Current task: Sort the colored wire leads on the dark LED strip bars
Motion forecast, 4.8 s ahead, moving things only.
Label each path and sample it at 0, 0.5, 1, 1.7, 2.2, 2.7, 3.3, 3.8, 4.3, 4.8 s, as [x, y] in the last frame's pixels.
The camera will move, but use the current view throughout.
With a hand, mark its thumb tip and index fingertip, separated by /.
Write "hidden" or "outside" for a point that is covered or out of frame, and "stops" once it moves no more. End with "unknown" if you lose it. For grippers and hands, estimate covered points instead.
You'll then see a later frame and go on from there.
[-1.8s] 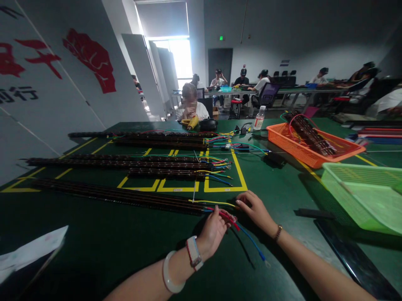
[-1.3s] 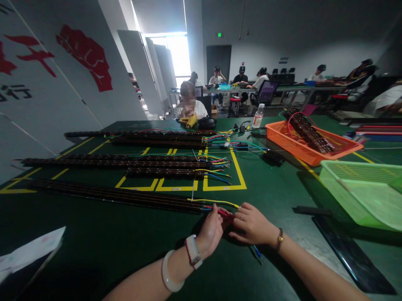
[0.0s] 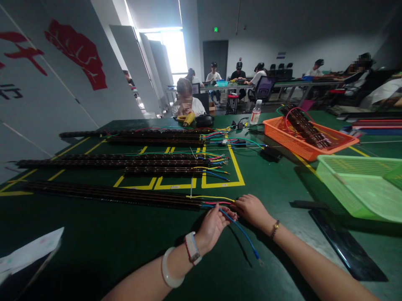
left hand: [218, 202]/[228, 210] [218, 200]/[229, 209] [225, 203]/[237, 217] [233, 211]/[243, 230] [235, 212]/[243, 233] [234, 212]/[242, 233] [219, 202]/[229, 206] [220, 204]/[222, 205] [223, 203]/[229, 203] [222, 202]/[229, 207]
right hand: [232, 206]/[238, 211] [234, 217]/[247, 232] [237, 212]/[246, 223] [236, 221]/[247, 230] [229, 202]/[227, 195] [218, 211]/[228, 212] [222, 208]/[224, 209] [224, 217]/[219, 210] [235, 216]/[238, 215] [235, 222]/[237, 221]

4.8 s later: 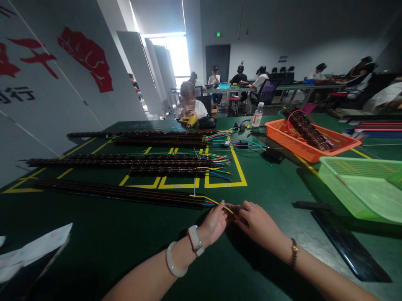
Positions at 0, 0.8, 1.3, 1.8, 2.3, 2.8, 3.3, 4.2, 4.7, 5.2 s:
left hand: [225, 201]/[232, 206] [218, 199]/[226, 208] [217, 199]/[227, 206] [217, 199]/[228, 205] [220, 200]/[227, 210] [220, 200]/[226, 210] [219, 200]/[227, 209] [220, 197]/[229, 196] [233, 206]/[240, 222] [242, 217]/[241, 235]
right hand: [238, 221]/[240, 220] [234, 197]/[237, 197] [236, 207]/[235, 202] [233, 212]/[234, 211] [234, 201]/[239, 205] [231, 205]/[237, 208] [233, 205]/[243, 220] [233, 211]/[240, 219] [235, 206]/[244, 217] [239, 218]/[241, 225]

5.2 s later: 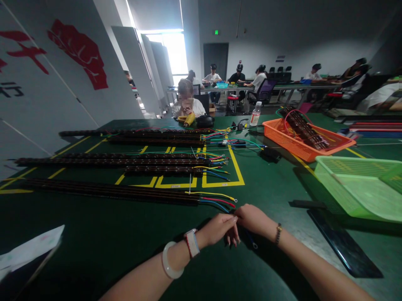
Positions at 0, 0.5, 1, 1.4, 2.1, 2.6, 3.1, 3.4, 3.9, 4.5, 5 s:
left hand: [239, 217]/[238, 235] [240, 218]/[238, 237] [239, 217]/[238, 235] [222, 199]/[239, 215] [221, 201]/[222, 203] [221, 200]/[226, 201] [221, 199]/[226, 202] [221, 198]/[226, 200] [221, 199]/[226, 204] stops
right hand: [237, 217]/[239, 225] [230, 193]/[230, 194] [219, 209]/[225, 211] [222, 202]/[226, 205] [223, 212]/[220, 207] [232, 214]/[236, 213] [231, 213]/[230, 213] [230, 200]/[237, 204] [230, 194]/[236, 196] [229, 204]/[239, 208] [228, 208]/[235, 213]

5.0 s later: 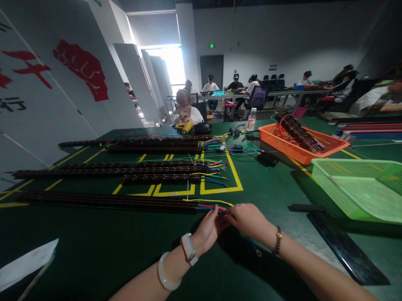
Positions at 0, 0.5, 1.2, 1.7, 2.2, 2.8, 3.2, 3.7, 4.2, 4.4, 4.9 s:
left hand: [219, 205]/[223, 210] [218, 205]/[222, 214] [217, 205]/[221, 214] [216, 204]/[222, 215] [220, 205]/[228, 212] [235, 221]/[234, 244] [236, 221]/[234, 245] [235, 221]/[233, 246] [236, 221]/[233, 244] [236, 221]/[233, 245] [234, 219]/[233, 241]
right hand: [226, 215]/[234, 219] [229, 205]/[236, 209] [225, 216]/[237, 220] [228, 226]/[236, 228] [234, 219]/[239, 223] [237, 219]/[239, 225] [234, 221]/[240, 225] [236, 191]/[236, 199] [226, 200]/[222, 197] [222, 204]/[220, 205] [217, 216]/[222, 217]

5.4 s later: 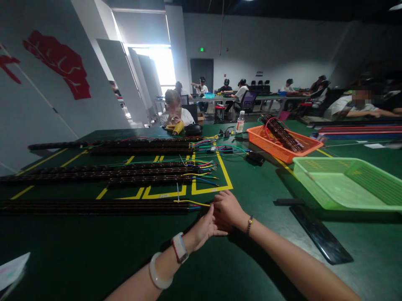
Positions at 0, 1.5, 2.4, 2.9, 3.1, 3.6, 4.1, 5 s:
bundle of dark LED strip bars with colored wire leads: [108, 206] [103, 215] [108, 214] stops
left hand: [214, 205]/[229, 219] [210, 206]/[215, 207] [209, 204]/[216, 209] [210, 204]/[217, 210] [210, 204]/[217, 210] [210, 204]/[217, 209] [211, 205]/[215, 209] [208, 205]/[215, 214]
right hand: [212, 208]/[216, 211] [219, 216]/[225, 216] [223, 197]/[227, 197] [221, 195]/[225, 195] [221, 196]/[225, 196] [227, 209]/[225, 209] [220, 215]/[225, 214] [221, 205]/[226, 209]

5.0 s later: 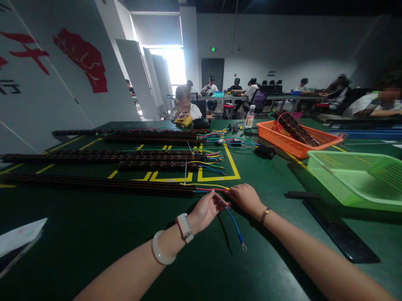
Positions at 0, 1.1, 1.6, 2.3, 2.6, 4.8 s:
bundle of dark LED strip bars with colored wire leads: [119, 185] [117, 185] [116, 185] [115, 186] [115, 186] [123, 174]
left hand: [214, 189]/[220, 198] [218, 190]/[229, 196] [225, 193]/[232, 208] [226, 195]/[233, 209] [230, 199]/[234, 211] [133, 161]/[125, 163]
right hand: [227, 192]/[232, 197] [230, 200]/[235, 207] [234, 201]/[235, 200] [235, 187]/[237, 194] [238, 184]/[239, 190] [217, 168]/[217, 171]

